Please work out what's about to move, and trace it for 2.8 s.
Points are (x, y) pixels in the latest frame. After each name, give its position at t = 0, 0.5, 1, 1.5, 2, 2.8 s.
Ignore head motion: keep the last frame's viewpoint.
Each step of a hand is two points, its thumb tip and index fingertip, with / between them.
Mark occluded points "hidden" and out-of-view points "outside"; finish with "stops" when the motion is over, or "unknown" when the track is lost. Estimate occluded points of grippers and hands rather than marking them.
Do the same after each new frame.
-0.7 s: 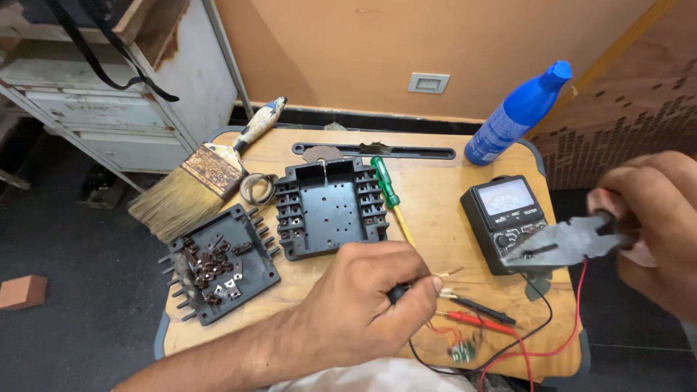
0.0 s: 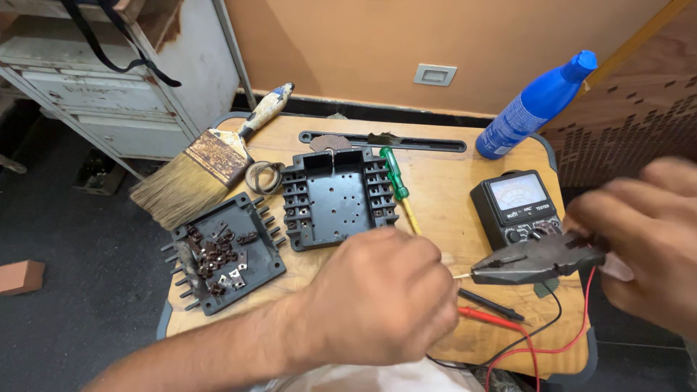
metal pliers with pink handles: (558, 257) (561, 259) (549, 225) (522, 229) (542, 253) (512, 236)
black electrical component with wires: (454, 278) (421, 283) (396, 287) (399, 255) (362, 168) (412, 208)
left hand: (452, 288)/(427, 291) (411, 280)/(398, 272) (418, 247)/(415, 267) (427, 251)/(412, 265) (400, 233)/(393, 211) (406, 255)/(400, 233)
right hand: (584, 247)/(569, 212) (638, 306)/(598, 286) (593, 236)/(576, 178) (563, 240)/(554, 190) (571, 310)/(552, 297) (550, 247)/(535, 211)

